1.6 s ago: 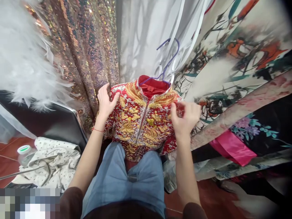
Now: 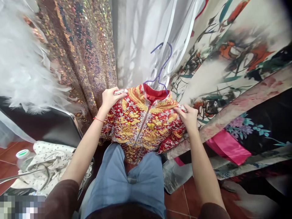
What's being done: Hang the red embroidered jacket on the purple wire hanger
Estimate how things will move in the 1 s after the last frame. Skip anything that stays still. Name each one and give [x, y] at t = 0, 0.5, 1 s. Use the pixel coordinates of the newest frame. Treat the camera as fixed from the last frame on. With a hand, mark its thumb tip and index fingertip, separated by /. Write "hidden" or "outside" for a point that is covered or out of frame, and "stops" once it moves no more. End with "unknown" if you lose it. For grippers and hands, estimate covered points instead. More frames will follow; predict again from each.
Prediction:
left hand: [126, 92]/[117, 96] [118, 91]/[117, 94] [114, 102]/[111, 104]
right hand: [174, 106]/[185, 113] [174, 105]/[179, 103] [159, 100]/[167, 96]

